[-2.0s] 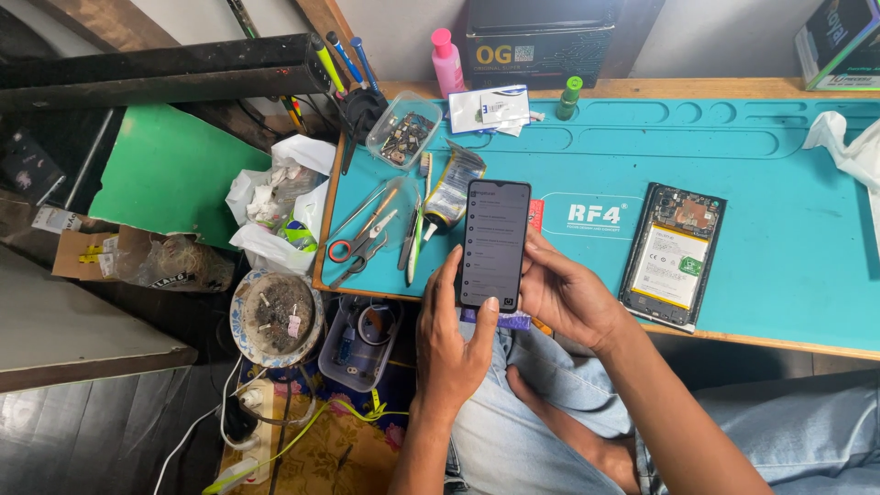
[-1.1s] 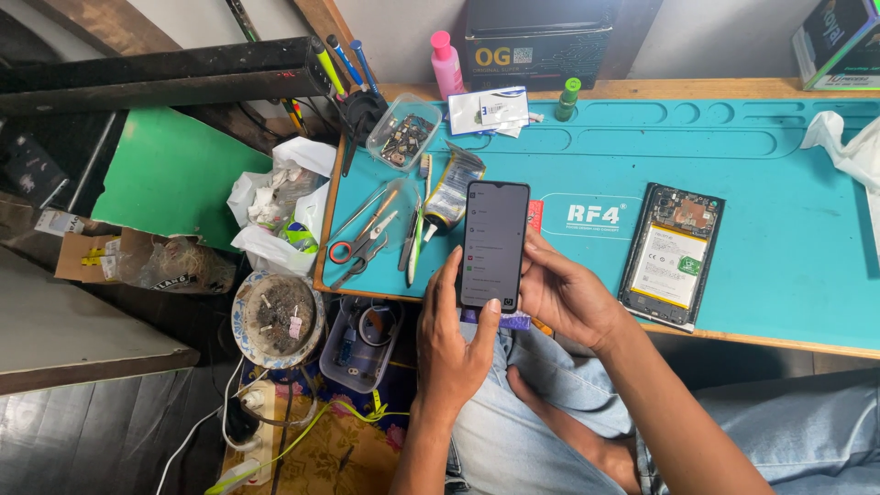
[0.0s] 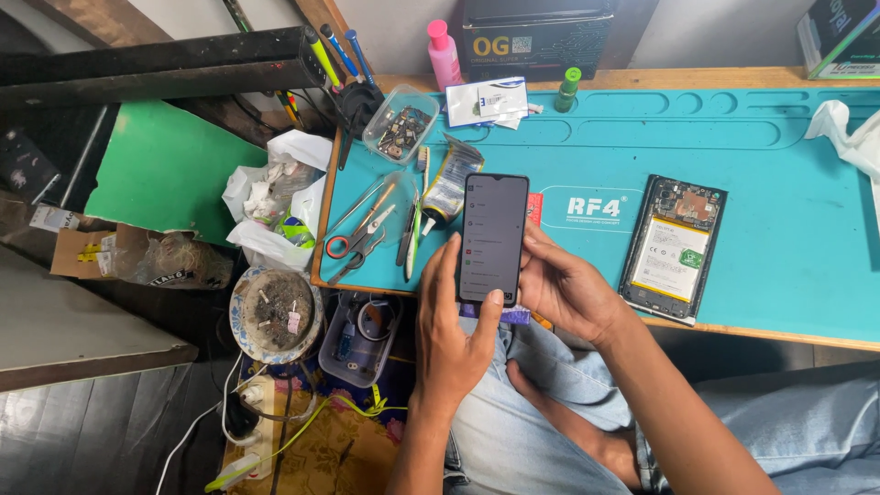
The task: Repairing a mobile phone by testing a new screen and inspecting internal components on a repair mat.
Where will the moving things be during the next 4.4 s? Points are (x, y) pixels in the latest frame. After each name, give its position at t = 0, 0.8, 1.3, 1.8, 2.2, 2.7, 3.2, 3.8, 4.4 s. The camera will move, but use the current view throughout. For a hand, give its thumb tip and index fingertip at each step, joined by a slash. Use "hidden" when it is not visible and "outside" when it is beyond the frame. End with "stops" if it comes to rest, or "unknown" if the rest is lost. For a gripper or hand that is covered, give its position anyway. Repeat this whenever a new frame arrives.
left hand: (496, 292)/(463, 239) (494, 291)/(462, 243) (495, 292)/(463, 244) (508, 293)/(477, 238) (514, 289)/(485, 234) (514, 300)/(488, 246) (515, 303)/(488, 247) (516, 301)/(486, 246) (511, 302)/(465, 242)

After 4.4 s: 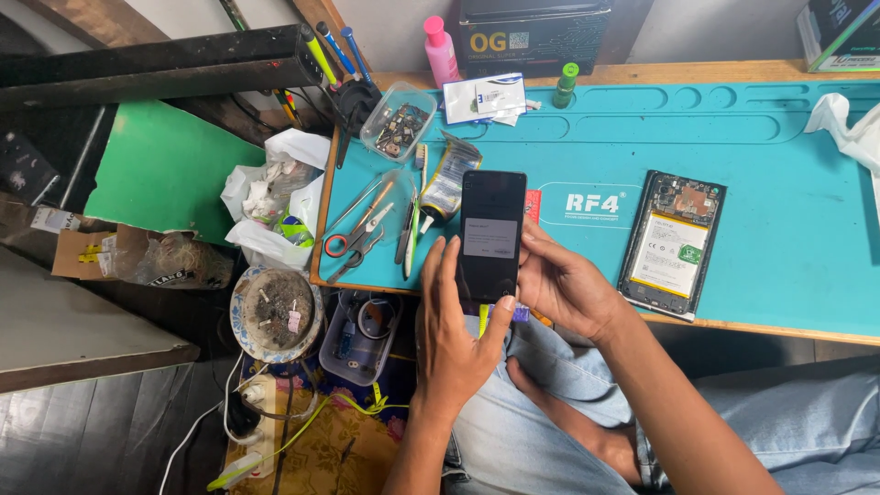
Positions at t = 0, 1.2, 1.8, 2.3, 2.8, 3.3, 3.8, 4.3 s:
left hand: (507, 299)/(460, 240) (507, 298)/(458, 243) (522, 306)/(458, 245) (520, 309)/(458, 244) (518, 306)/(459, 244) (488, 290)/(447, 241) (463, 289)/(446, 244) (491, 283)/(490, 238)

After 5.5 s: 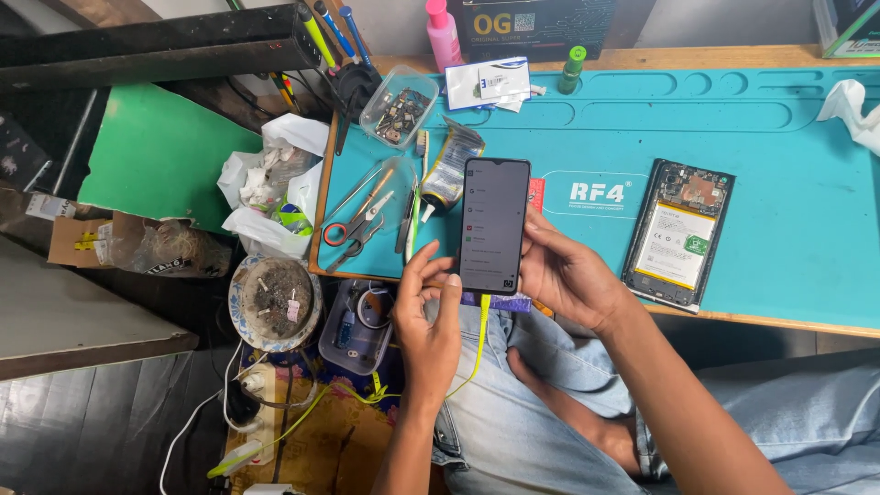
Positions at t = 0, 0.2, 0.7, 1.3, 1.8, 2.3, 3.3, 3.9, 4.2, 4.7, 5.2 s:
black smartphone with lit screen: (492, 226) (492, 225) (495, 225) (493, 226) (493, 226) (493, 226) (494, 227) (495, 227) (493, 229) (497, 221) (497, 201)
left hand: (456, 279)/(439, 243) (452, 275)/(439, 240) (461, 274)/(445, 238) (474, 281)/(456, 240) (473, 282)/(453, 241) (473, 282)/(454, 242) (472, 283)/(453, 242) (474, 287)/(453, 242) (471, 275)/(450, 233) (449, 237)/(458, 201) (447, 219)/(467, 188)
right hand: (531, 227)/(502, 191) (531, 228)/(502, 193) (533, 228)/(504, 192) (531, 228)/(503, 192) (532, 227)/(503, 192) (532, 228)/(504, 192) (532, 228)/(502, 190) (531, 231)/(497, 194) (528, 233)/(496, 202) (537, 221)/(508, 183) (536, 201)/(509, 162)

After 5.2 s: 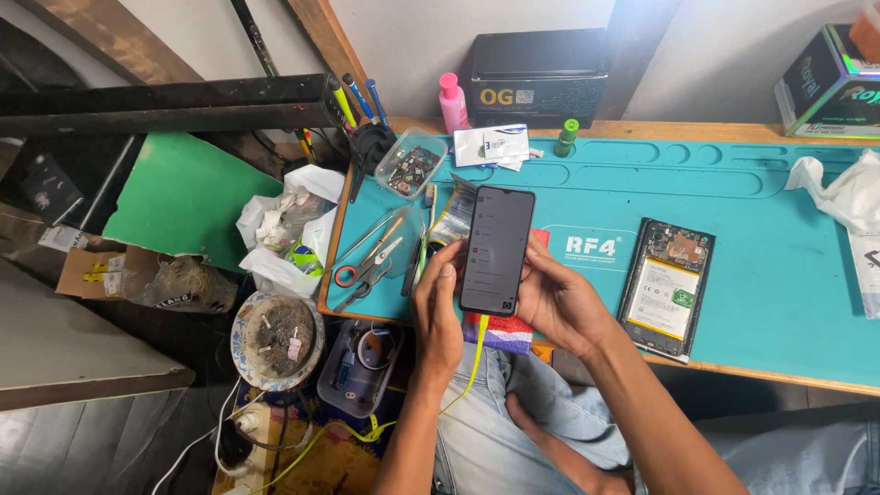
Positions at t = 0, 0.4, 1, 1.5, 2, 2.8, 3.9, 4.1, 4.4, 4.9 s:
left hand: (451, 265)/(470, 238) (460, 260)/(471, 235) (474, 273)/(475, 242) (472, 301)/(461, 262) (494, 303)/(486, 256) (487, 326)/(473, 280) (479, 305)/(466, 256) (479, 307)/(462, 257) (482, 311)/(458, 259) (488, 312)/(459, 258)

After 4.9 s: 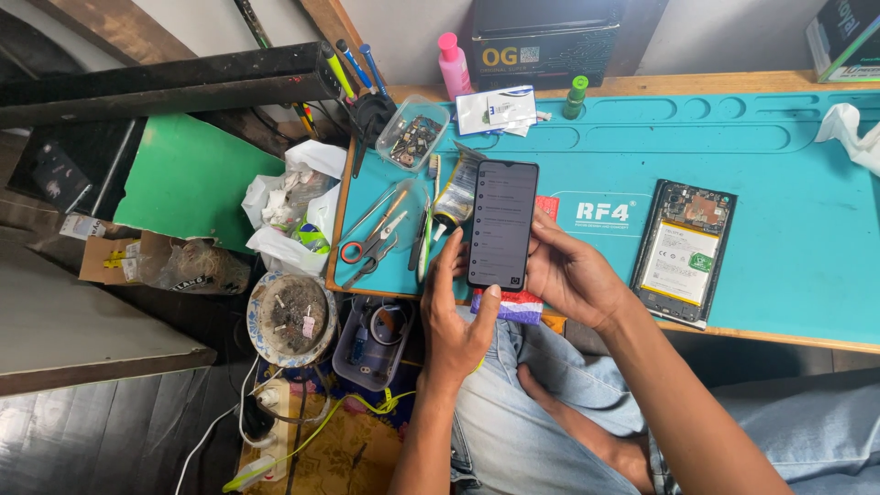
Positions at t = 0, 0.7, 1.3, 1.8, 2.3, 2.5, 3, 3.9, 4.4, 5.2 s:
left hand: (495, 287)/(463, 231) (505, 294)/(481, 235) (504, 297)/(497, 248) (475, 273)/(462, 227) (482, 278)/(470, 235) (486, 281)/(471, 236) (485, 284)/(472, 235) (482, 284)/(473, 235) (484, 286)/(472, 237) (508, 286)/(498, 230)

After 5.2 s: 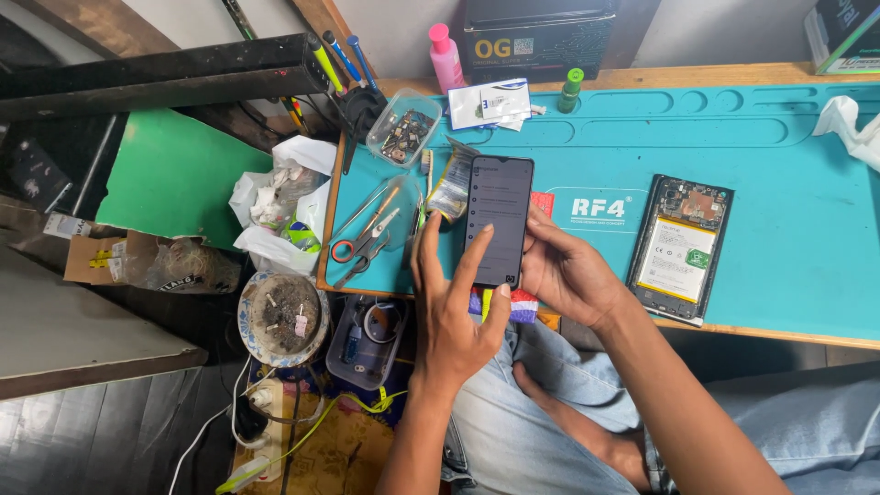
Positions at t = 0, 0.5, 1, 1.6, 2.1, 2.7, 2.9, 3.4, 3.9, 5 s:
left hand: (503, 284)/(492, 228) (498, 288)/(494, 241) (491, 293)/(452, 240) (502, 293)/(464, 239) (502, 291)/(465, 239) (502, 294)/(465, 241) (500, 293)/(462, 240) (498, 300)/(463, 247) (503, 306)/(478, 257) (510, 285)/(466, 229)

